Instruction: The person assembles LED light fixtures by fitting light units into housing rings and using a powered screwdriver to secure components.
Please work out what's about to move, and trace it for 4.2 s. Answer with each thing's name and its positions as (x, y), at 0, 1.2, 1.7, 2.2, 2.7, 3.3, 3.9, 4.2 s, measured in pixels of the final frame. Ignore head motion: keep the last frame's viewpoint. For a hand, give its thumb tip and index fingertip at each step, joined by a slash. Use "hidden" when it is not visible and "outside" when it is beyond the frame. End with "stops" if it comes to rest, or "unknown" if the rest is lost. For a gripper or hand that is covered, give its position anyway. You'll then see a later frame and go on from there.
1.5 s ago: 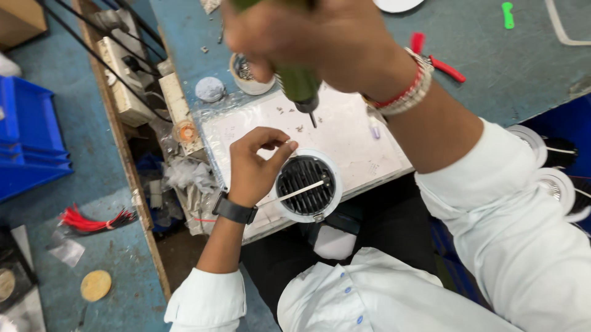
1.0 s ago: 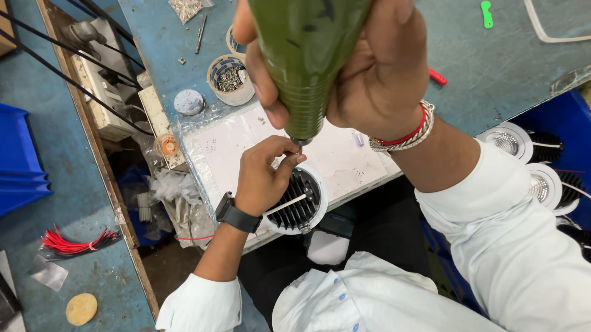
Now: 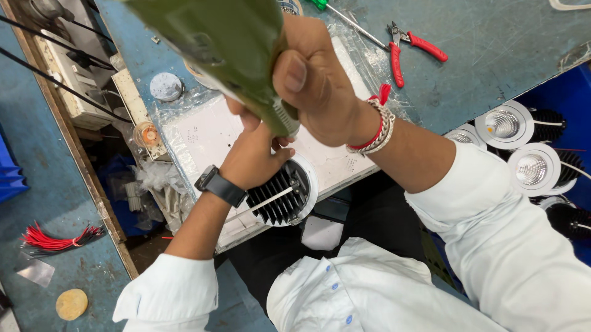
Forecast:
green powered screwdriver: (226, 46) (375, 5) (338, 11) (243, 39) (209, 69) (237, 81) (252, 82) (255, 84)
left hand: (290, 151)/(286, 132) (325, 93)/(340, 81) (329, 140)/(326, 135) (313, 161)/(302, 150) (307, 157)/(298, 148) (298, 213)/(292, 146) (302, 213)/(288, 157) (301, 211)/(284, 163)
right hand: (299, 75)/(243, 78) (447, 54)/(348, 42) (407, 77)/(298, 40) (338, 115)/(224, 81) (278, 135)/(216, 100) (286, 115)/(234, 109) (298, 112)/(234, 100) (298, 114)/(234, 102)

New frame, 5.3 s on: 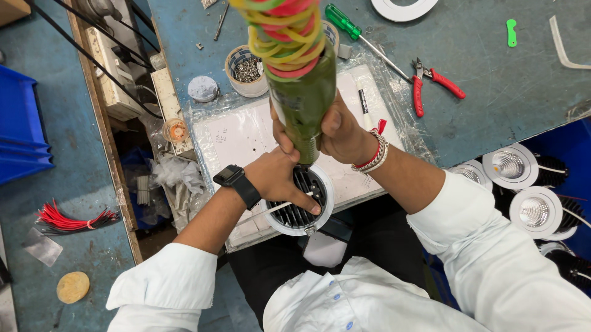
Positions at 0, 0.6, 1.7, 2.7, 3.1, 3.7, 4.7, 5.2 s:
green powered screwdriver: (301, 97) (294, 100) (301, 114) (296, 118) (354, 60) (375, 63) (278, 90) (289, 86)
left hand: (313, 213)/(297, 167) (312, 214)/(296, 164) (326, 213)/(295, 172) (325, 212)/(290, 175) (297, 181)/(275, 159) (274, 136)/(271, 135) (267, 191)/(258, 192) (273, 187)/(265, 187)
right hand: (341, 119)/(276, 94) (343, 125)/(282, 113) (353, 125)/(279, 118) (347, 120)/(281, 112) (423, 110)/(323, 70) (413, 131)/(334, 99) (167, 215)/(156, 156) (195, 209)/(174, 156)

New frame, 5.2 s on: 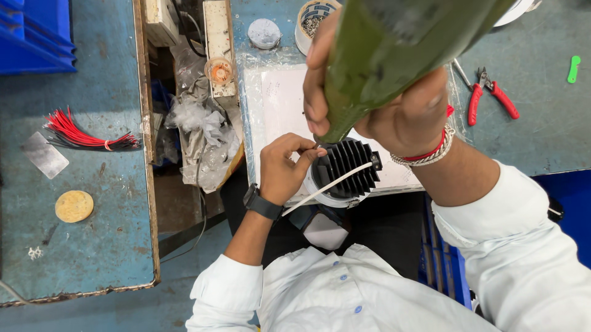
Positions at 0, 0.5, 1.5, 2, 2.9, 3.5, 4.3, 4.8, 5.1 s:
green powered screwdriver: (392, 46) (372, 61) (355, 76) (359, 64) (408, 33) outside stops
white LED downlight with black finned heatsink: (342, 170) (342, 170) (339, 172) (339, 169) (354, 168) (332, 219) (354, 213) (355, 213) (366, 207)
left hand: (321, 150)/(312, 147) (323, 155)/(313, 148) (343, 183)/(314, 151) (344, 179)/(300, 145) (371, 191)/(330, 143) (331, 240)/(296, 191) (360, 245)/(333, 179) (349, 220)/(338, 178) (349, 203)/(352, 179)
right hand: (446, 88)/(317, 64) (440, 65)/(315, 55) (374, 124)/(301, 103) (388, 97)/(306, 93) (481, 122)/(458, 56) (409, 221)/(414, 179) (382, 217)/(364, 212) (388, 224)/(371, 209) (386, 242)/(377, 210)

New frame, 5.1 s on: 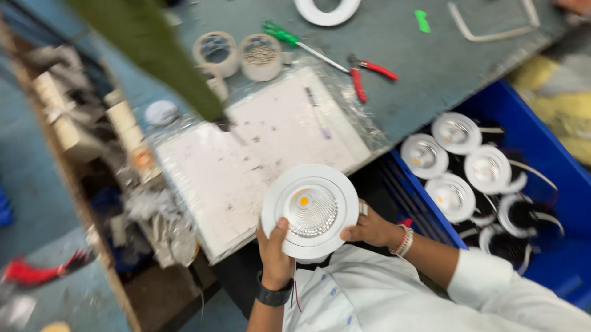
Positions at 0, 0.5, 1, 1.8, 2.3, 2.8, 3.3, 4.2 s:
white LED downlight with black finned heatsink: (310, 212) (369, 185) (477, 186) (483, 230) (486, 227) (490, 226) (484, 237) (480, 236)
left hand: (283, 219)/(283, 196) (334, 193)/(346, 178) (393, 205)/(385, 169) (278, 195)/(278, 185) (274, 198)/(274, 188) (266, 197)/(265, 190) (266, 197)/(265, 191) (259, 201)/(260, 193)
right hand: (342, 233)/(327, 207) (392, 233)/(365, 191) (480, 204)/(463, 194) (487, 236)/(480, 233) (480, 236)/(479, 240) (482, 231)/(482, 233) (480, 243)/(480, 239) (505, 209)/(535, 210)

